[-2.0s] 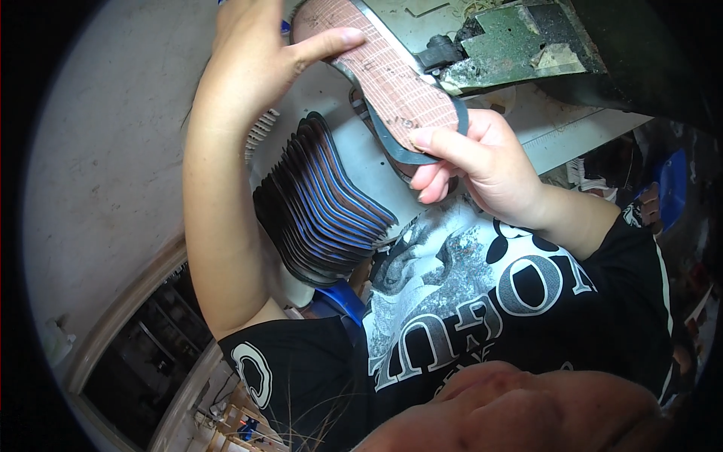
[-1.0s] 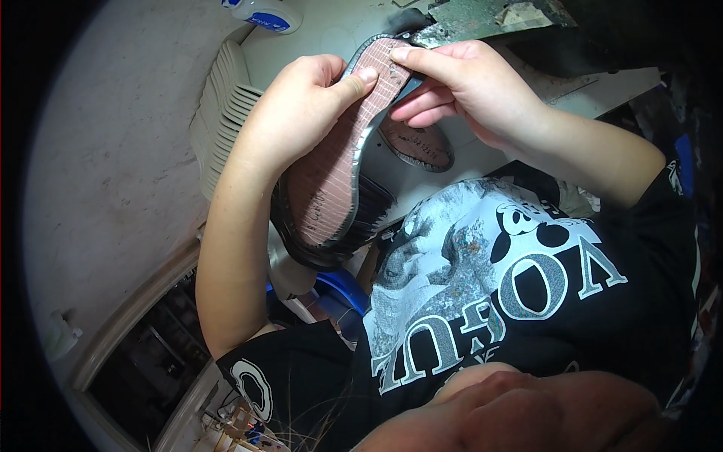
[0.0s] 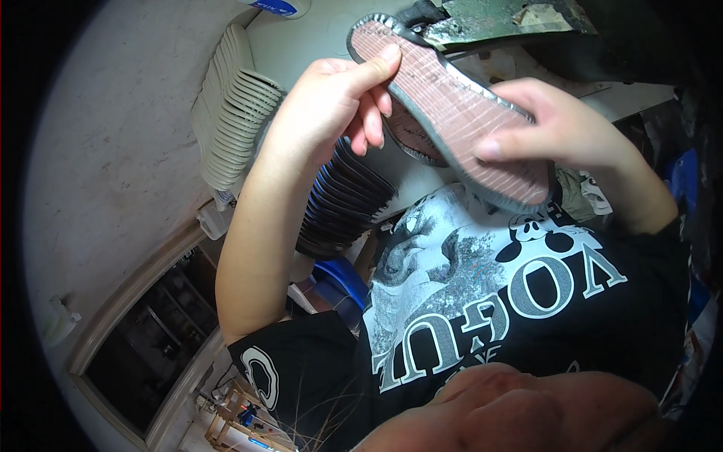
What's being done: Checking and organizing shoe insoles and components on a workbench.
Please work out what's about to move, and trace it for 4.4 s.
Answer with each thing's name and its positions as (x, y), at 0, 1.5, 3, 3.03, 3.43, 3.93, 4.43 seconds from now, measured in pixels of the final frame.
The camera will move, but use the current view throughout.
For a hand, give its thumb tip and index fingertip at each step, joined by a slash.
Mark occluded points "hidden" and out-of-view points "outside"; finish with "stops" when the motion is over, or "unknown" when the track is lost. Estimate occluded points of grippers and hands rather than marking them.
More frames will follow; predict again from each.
pink insole with black edging: (450, 113) (349, 149) (349, 149) (364, 137) (381, 135) stops
pink insole with white chalk marks: (340, 161) (340, 161) (340, 161) (340, 161) (341, 144) (331, 168) (360, 186)
left hand: (399, 46)/(386, 109) (338, 113)/(340, 83) (301, 115)/(287, 111) (307, 121)/(286, 114) (358, 161)/(319, 139) (308, 158)/(300, 137) (369, 140)/(357, 111)
right hand: (481, 152)/(469, 136) (401, 117)/(416, 117) (407, 179)/(415, 175) (408, 171)/(425, 167) (374, 177)/(386, 169) (432, 206)/(431, 195) (412, 182)/(427, 190)

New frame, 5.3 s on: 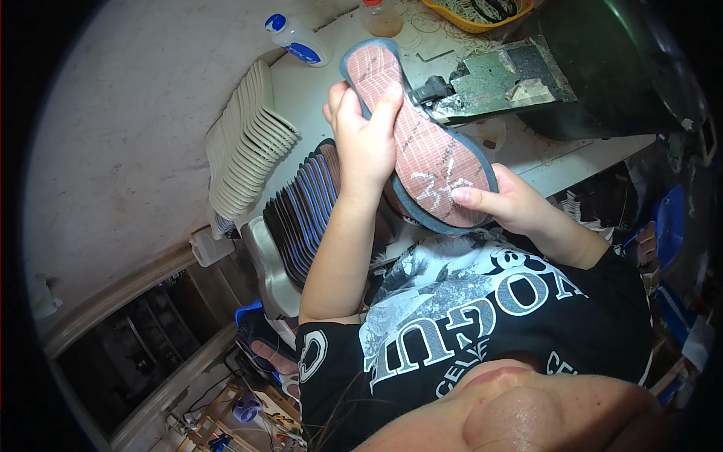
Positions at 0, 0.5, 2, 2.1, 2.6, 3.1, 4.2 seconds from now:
pink insole with white chalk marks: (418, 141) (410, 142) (420, 182) (428, 178) (407, 156) (414, 137) (369, 170)
left hand: (398, 89)/(381, 83) (376, 80)/(371, 92) (412, 128)/(395, 163) (417, 129)/(398, 168) (385, 124)/(366, 144) (379, 78)/(349, 91) (405, 134)/(380, 138)
right hand: (457, 193)/(436, 187) (449, 203)/(433, 211) (430, 175)/(419, 176) (435, 185)/(426, 182) (434, 212)/(428, 209) (432, 179)/(424, 195) (439, 125)/(419, 142)

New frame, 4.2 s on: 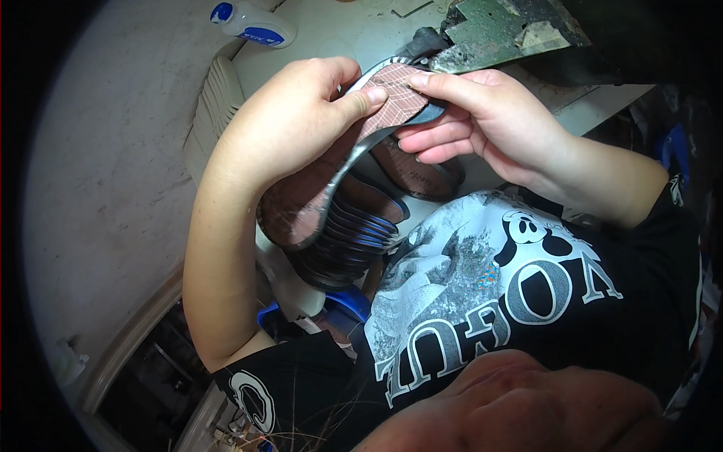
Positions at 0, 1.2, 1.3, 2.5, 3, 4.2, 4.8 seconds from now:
pink insole with white chalk marks: (345, 147) (360, 181) (362, 187) (391, 210) stops
pink insole with printed date: (371, 198) hidden hidden (328, 202) (373, 184) (368, 115) (352, 113)
left hand: (381, 94)/(354, 105) (309, 110)/(323, 131) (311, 130)/(328, 146) (311, 193)/(288, 175) (371, 182)/(357, 138) (357, 34)/(307, 5) (368, 106)/(342, 81)
right hand: (421, 77)/(400, 101) (419, 218)/(433, 213) (421, 237)/(440, 226) (407, 242)/(408, 223) (404, 217)/(425, 220) (413, 145)/(403, 165) (408, 133)/(380, 149)

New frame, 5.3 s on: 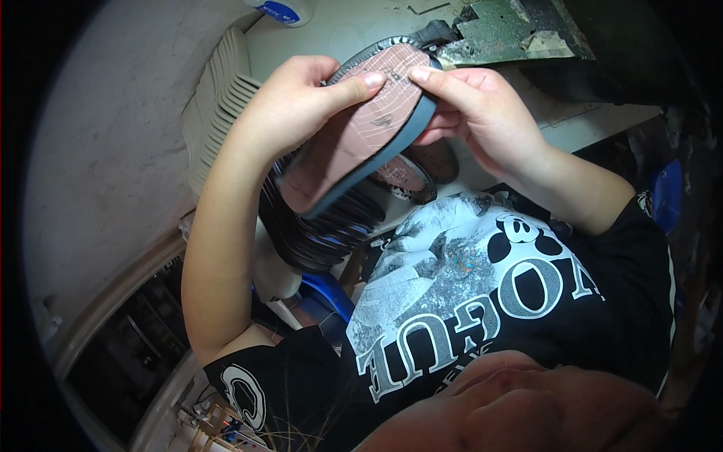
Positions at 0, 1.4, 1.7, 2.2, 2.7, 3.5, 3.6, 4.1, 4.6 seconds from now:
pink insole with printed date: (359, 130) (406, 66) (410, 72) (362, 126) (439, 127) (343, 148) (348, 149) (363, 155) (354, 166)
left hand: (378, 84)/(350, 98) (364, 14)/(321, 3) (421, 71)/(402, 38) (401, 73)/(372, 86) (396, 64)/(382, 115) (310, 83)/(332, 85) (323, 103)/(328, 84) (361, 134)/(345, 101) (348, 150)/(336, 121)
right hand: (420, 72)/(407, 104) (442, 109)/(422, 129) (449, 97)/(420, 119) (444, 69)/(417, 95) (459, 123)/(443, 136) (390, 170)/(388, 151) (385, 153)/(385, 130) (394, 150)/(408, 142) (392, 178)/(410, 163)

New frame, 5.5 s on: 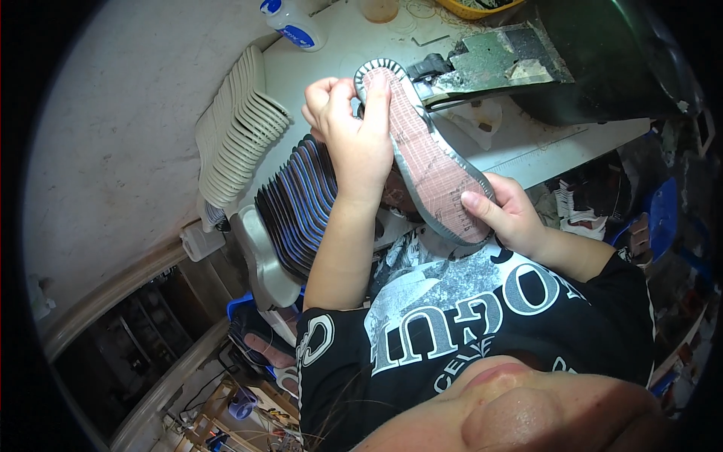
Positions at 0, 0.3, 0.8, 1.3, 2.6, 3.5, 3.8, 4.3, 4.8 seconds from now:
pink insole with printed date: (424, 156) (395, 118) (398, 165) (383, 186) stops
pink insole with black edging: (353, 198) (353, 198) (353, 198) hidden (530, 159) (444, 174) (415, 153) (410, 142) (411, 123)
left hand: (386, 86)/(360, 89) (357, 37)/(338, 56) (341, 168)/(303, 157) (337, 188)/(331, 200) (401, 235)/(411, 218) (402, 133)/(408, 107) (419, 149)/(417, 126) (396, 102)/(360, 91) (389, 73)/(350, 74)
right hand: (466, 200)/(449, 193) (428, 127)/(410, 141) (410, 187)/(412, 169) (426, 208)/(417, 170) (592, 173)/(572, 151) (493, 168)/(452, 177) (438, 160)/(429, 169) (439, 176)/(422, 174) (448, 169)/(426, 162)

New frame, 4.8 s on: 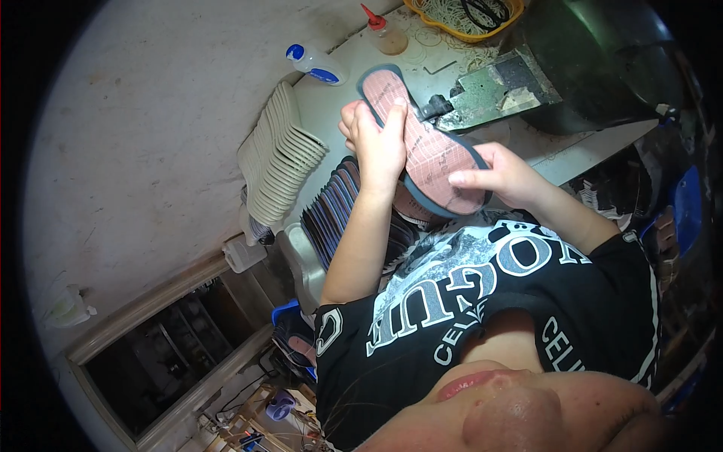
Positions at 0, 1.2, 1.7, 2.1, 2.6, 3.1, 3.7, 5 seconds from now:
pink insole with black edging: (424, 145) (400, 147) (389, 150) (398, 185) (421, 166) (416, 153) (415, 136) (437, 167)
left hand: (403, 105)/(372, 106) (404, 142)/(392, 128) (396, 140)/(386, 134) (400, 150)/(394, 163) (406, 149)/(399, 170) (390, 127)/(380, 151) (406, 116)/(398, 77) (402, 127)/(391, 160)
right hand: (453, 179)/(438, 175) (436, 163)/(417, 176) (433, 138)/(418, 168) (426, 138)/(423, 159) (420, 164)/(419, 160) (445, 211)/(446, 224) (433, 158)/(418, 172) (461, 180)/(459, 185)

